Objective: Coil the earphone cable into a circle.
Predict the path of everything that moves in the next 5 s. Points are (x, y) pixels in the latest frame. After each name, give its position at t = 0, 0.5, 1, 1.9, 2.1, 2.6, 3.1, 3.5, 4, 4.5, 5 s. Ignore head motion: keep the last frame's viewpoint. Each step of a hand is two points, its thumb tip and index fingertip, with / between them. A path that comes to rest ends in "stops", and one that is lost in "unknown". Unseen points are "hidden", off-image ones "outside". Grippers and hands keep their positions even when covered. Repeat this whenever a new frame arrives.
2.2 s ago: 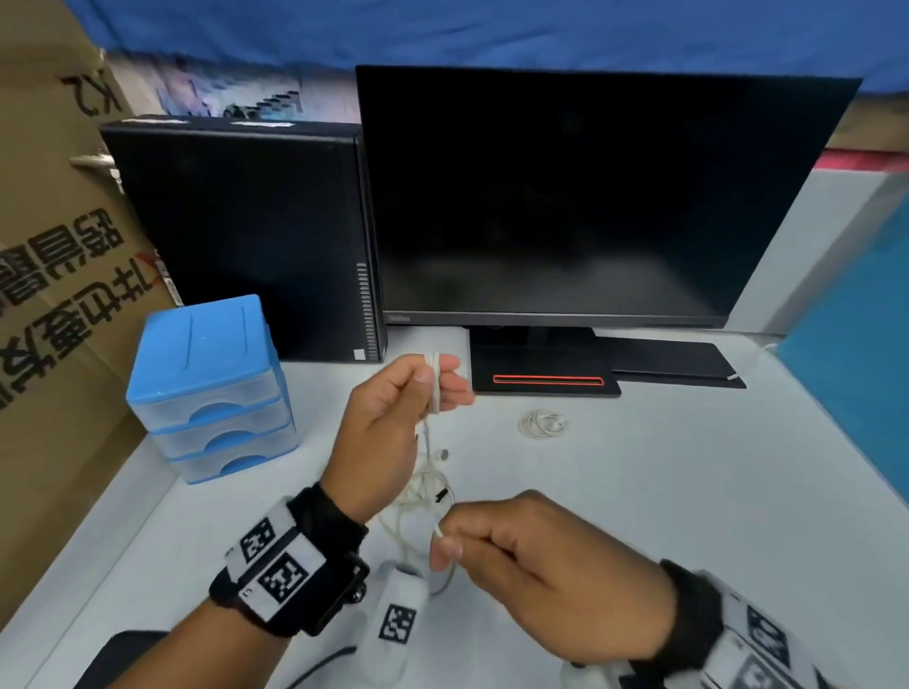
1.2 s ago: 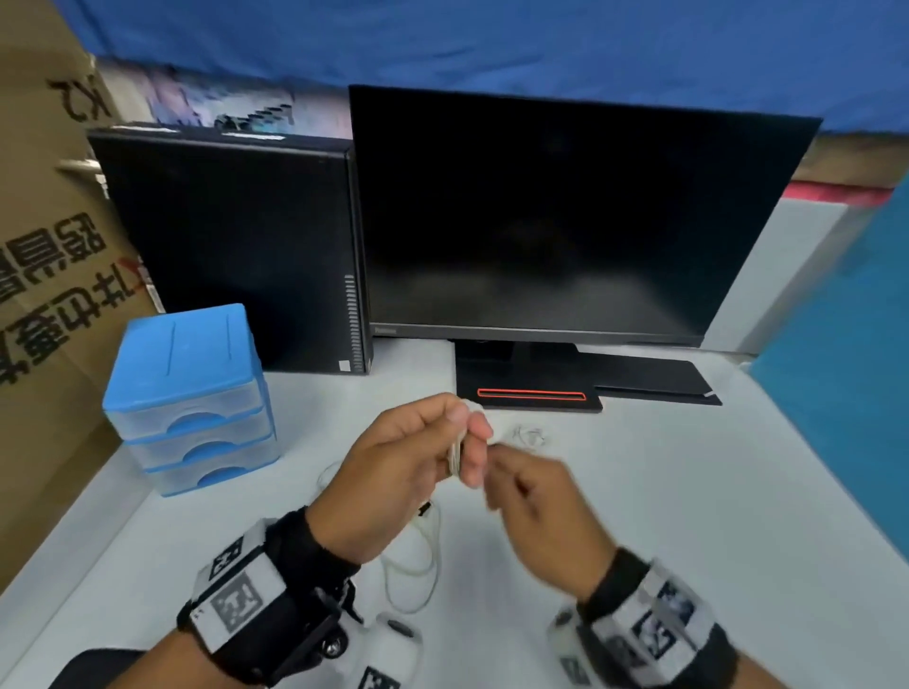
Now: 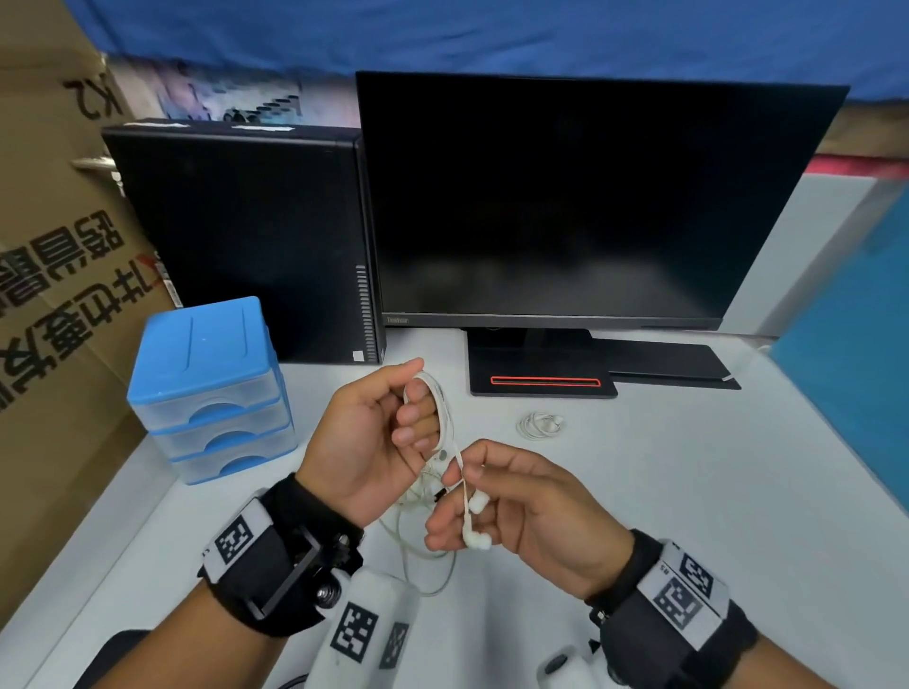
white earphones: (447, 440) (455, 404) (468, 335) (500, 356) (489, 369) (456, 328) (492, 326) (384, 329) (473, 376) (485, 415) (481, 392)
left hand: (420, 360)/(410, 396) (412, 375)/(429, 438) (323, 308)/(344, 327) (364, 348)/(373, 377) (336, 336)/(351, 363) (258, 287)/(268, 294) (286, 289)/(302, 319) (351, 291)/(366, 324) (446, 313)/(457, 344) (456, 367)/(469, 396) (497, 414)/(498, 413)
right hand: (465, 465)/(445, 487) (546, 389)/(530, 400) (608, 364)/(593, 372) (645, 358)/(635, 363) (637, 379)/(630, 390) (692, 376)/(671, 373) (740, 363)/(726, 356) (571, 491)/(558, 475) (481, 433)/(469, 419) (493, 448)/(487, 429) (513, 419)/(521, 406)

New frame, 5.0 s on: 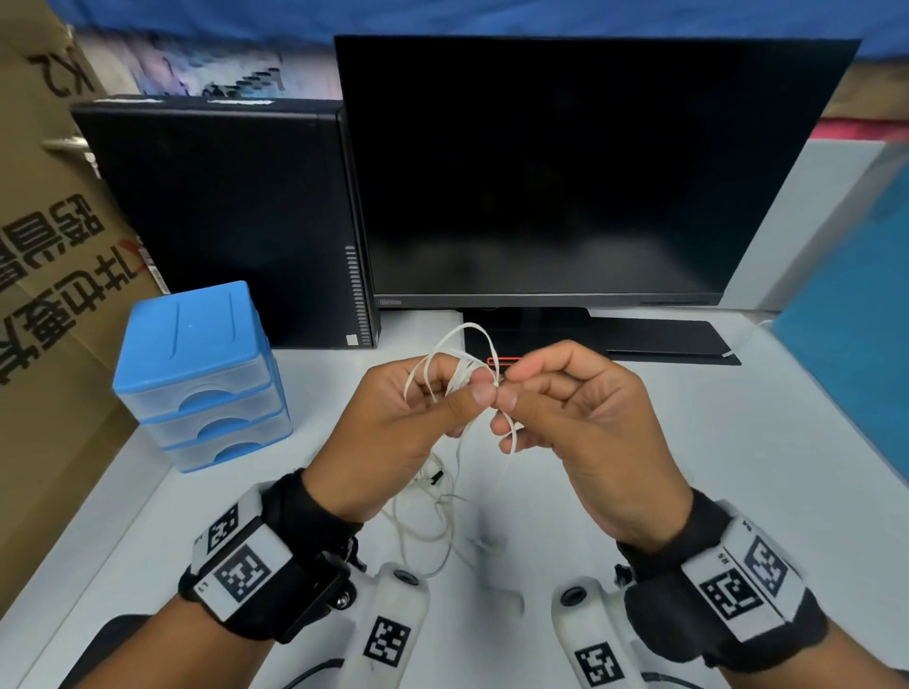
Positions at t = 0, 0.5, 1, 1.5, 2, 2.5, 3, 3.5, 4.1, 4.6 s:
white earphones: (472, 372) (460, 388) (460, 415) (469, 402) (473, 414) (474, 399) (472, 407) (484, 434) (462, 392) (463, 395)
left hand: (489, 394)/(491, 393) (489, 395)/(463, 420) (492, 431)/(457, 452) (496, 422)/(500, 423) (488, 432)/(484, 444) (480, 427)/(489, 427) (481, 428)/(466, 444) (488, 458)/(485, 466) (475, 421)/(483, 420) (474, 423)/(482, 421)
right hand: (504, 399)/(514, 385) (504, 403)/(491, 402) (502, 448)/(502, 450) (512, 437)/(513, 435) (499, 448)/(506, 449) (506, 438)/(502, 437) (495, 434)/(495, 433) (509, 471)/(513, 472) (508, 417)/(493, 408) (538, 404)/(530, 405)

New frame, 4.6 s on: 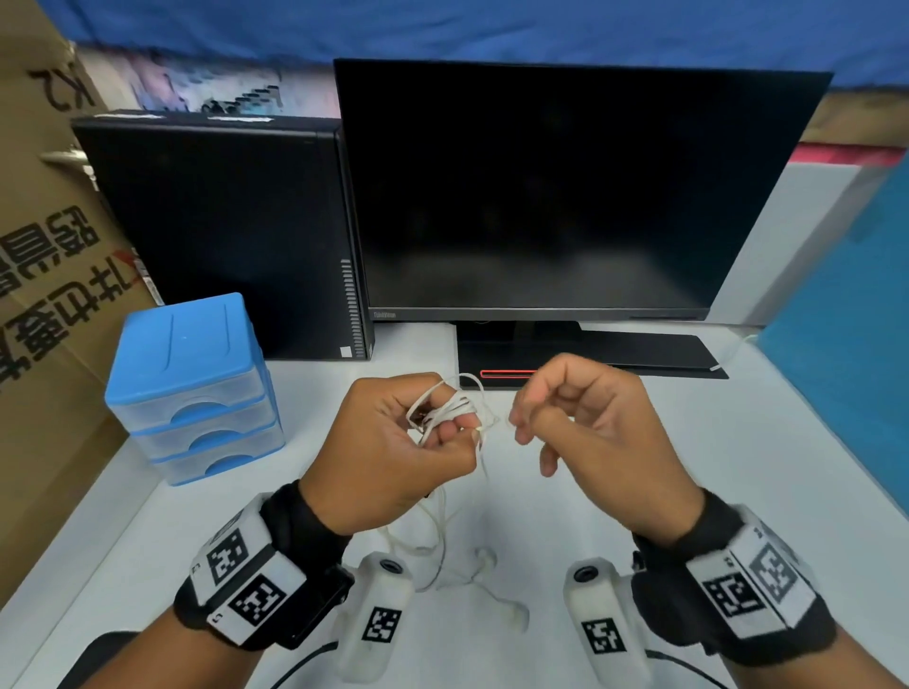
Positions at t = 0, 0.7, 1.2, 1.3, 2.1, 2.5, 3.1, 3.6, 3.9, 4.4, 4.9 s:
white earphones: (456, 409) (461, 417) (471, 387) (479, 395) (481, 428) (518, 391) (480, 307) (558, 226) (422, 190) (485, 339) (381, 346)
left hand: (467, 436)/(474, 435) (475, 442)/(476, 443) (446, 412)/(441, 413) (458, 424)/(456, 420) (479, 462)/(482, 467) (483, 436)/(454, 449) (445, 220)/(422, 272) (467, 177)/(400, 231) (247, 43)/(292, 46) (399, 273)/(420, 302) (368, 323)/(401, 318)
right hand: (529, 418)/(521, 419) (511, 418)/(514, 417) (610, 326)/(622, 344) (638, 311)/(627, 332) (613, 326)/(580, 361) (652, 318)/(656, 371) (771, 317)/(747, 343) (678, 252)/(656, 303) (596, 370)/(588, 391) (625, 378)/(594, 422) (458, 512)/(453, 536)

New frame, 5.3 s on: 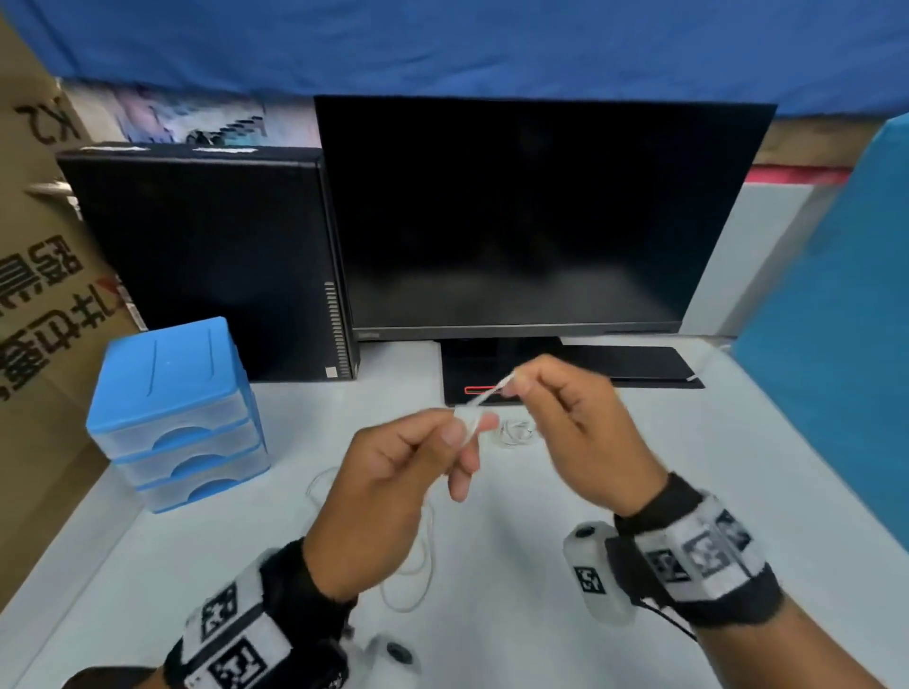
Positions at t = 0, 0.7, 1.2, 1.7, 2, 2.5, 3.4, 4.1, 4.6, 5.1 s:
white earphones: (472, 415) (480, 461) (428, 425) (427, 438) (424, 449) (429, 458) (430, 478) (433, 506) (437, 506) (439, 492)
left hand: (455, 425)/(488, 457) (469, 469)/(489, 480) (429, 421)/(454, 444) (418, 405)/(431, 461) (418, 413)/(424, 470) (433, 429)/(429, 477) (404, 422)/(436, 455) (427, 469)/(448, 478) (434, 451)/(440, 484) (441, 511)/(448, 474)
right hand: (520, 379)/(507, 399) (463, 465)/(457, 469) (450, 465)/(432, 464) (434, 462)/(420, 453) (426, 476)/(433, 478) (438, 468)/(428, 457) (447, 467)/(434, 470) (445, 489)/(439, 503) (443, 487)/(437, 502) (452, 479)/(449, 498)

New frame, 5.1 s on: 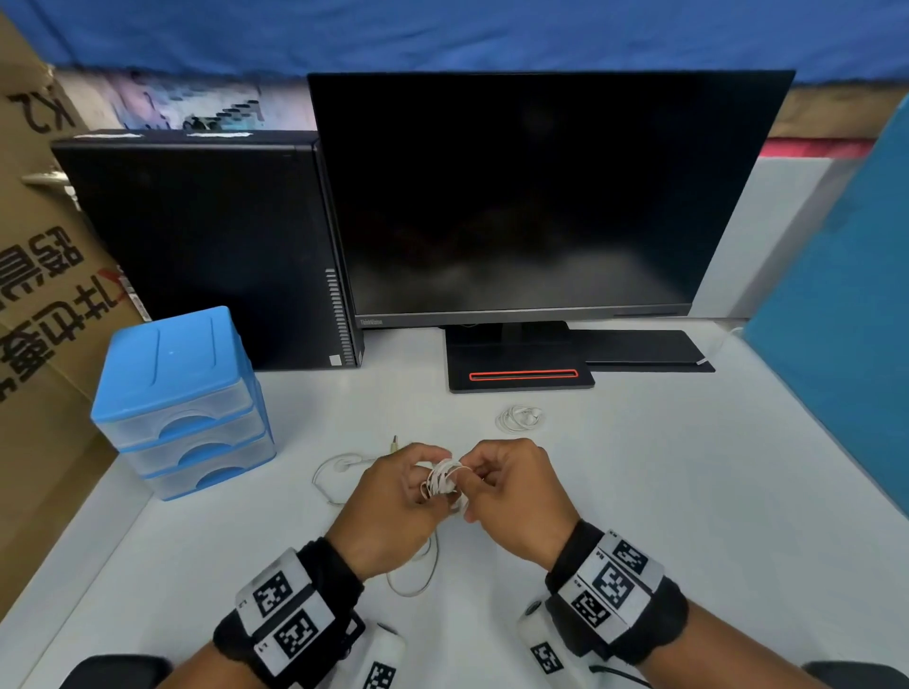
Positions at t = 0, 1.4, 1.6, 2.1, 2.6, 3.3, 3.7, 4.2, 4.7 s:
white earphones: (443, 479) (440, 475) (440, 475) (444, 472) (438, 477) (446, 482) (505, 441) (524, 430) (556, 459)
left hand: (445, 497)/(451, 461) (438, 488)/(445, 462) (441, 487)/(444, 457) (442, 494)/(445, 452) (428, 458)/(445, 460) (446, 481)/(449, 466) (512, 438)/(512, 430) (539, 471)/(486, 419) (544, 450)/(546, 428)
right hand: (455, 466)/(453, 484) (456, 466)/(448, 475) (454, 465)/(448, 474) (457, 462)/(448, 468) (450, 470)/(444, 478) (458, 472)/(455, 483) (517, 429)/(516, 440) (530, 410)/(535, 422) (546, 434)/(554, 447)

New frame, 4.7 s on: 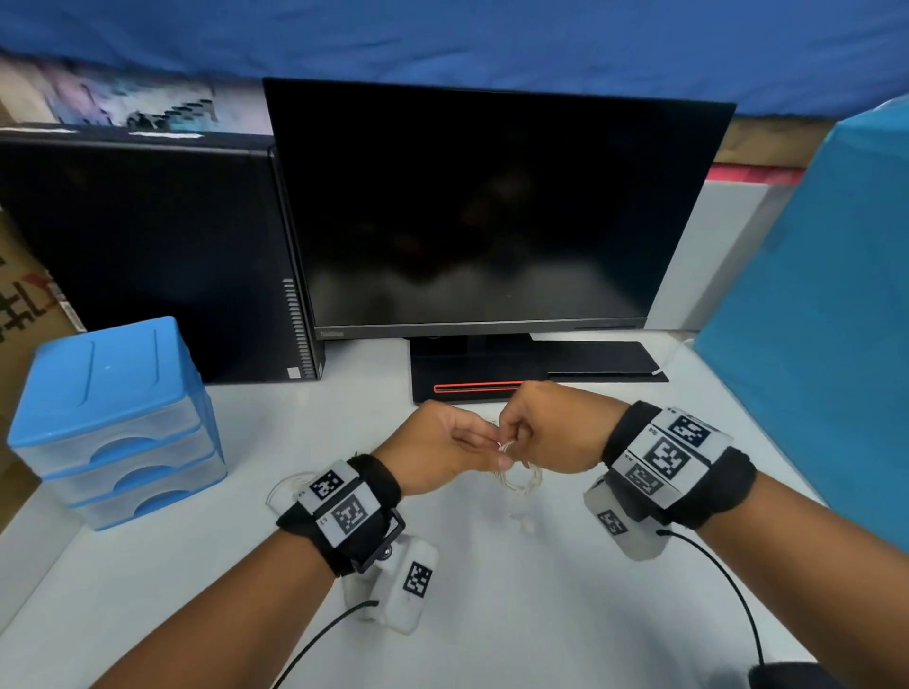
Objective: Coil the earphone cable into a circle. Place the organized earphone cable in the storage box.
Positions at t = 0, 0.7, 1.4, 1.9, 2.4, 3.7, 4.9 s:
white earphones: (518, 473) (490, 413) (495, 471) (484, 459) (462, 437) stops
off-white earphones with black clip: (284, 490) (284, 490) (284, 490) (327, 552) (214, 475) (205, 494) (295, 475)
left hand: (506, 465)/(509, 442) (487, 427)/(483, 424) (466, 454)/(451, 448) (365, 487)/(347, 484) (324, 356)/(324, 367) (277, 372)/(318, 387) (394, 447)/(408, 485)
right hand: (508, 449)/(515, 463) (488, 427)/(492, 428) (506, 457)/(515, 456) (401, 474)/(413, 480) (349, 347)/(358, 352) (298, 378)/(274, 358) (413, 486)/(410, 429)

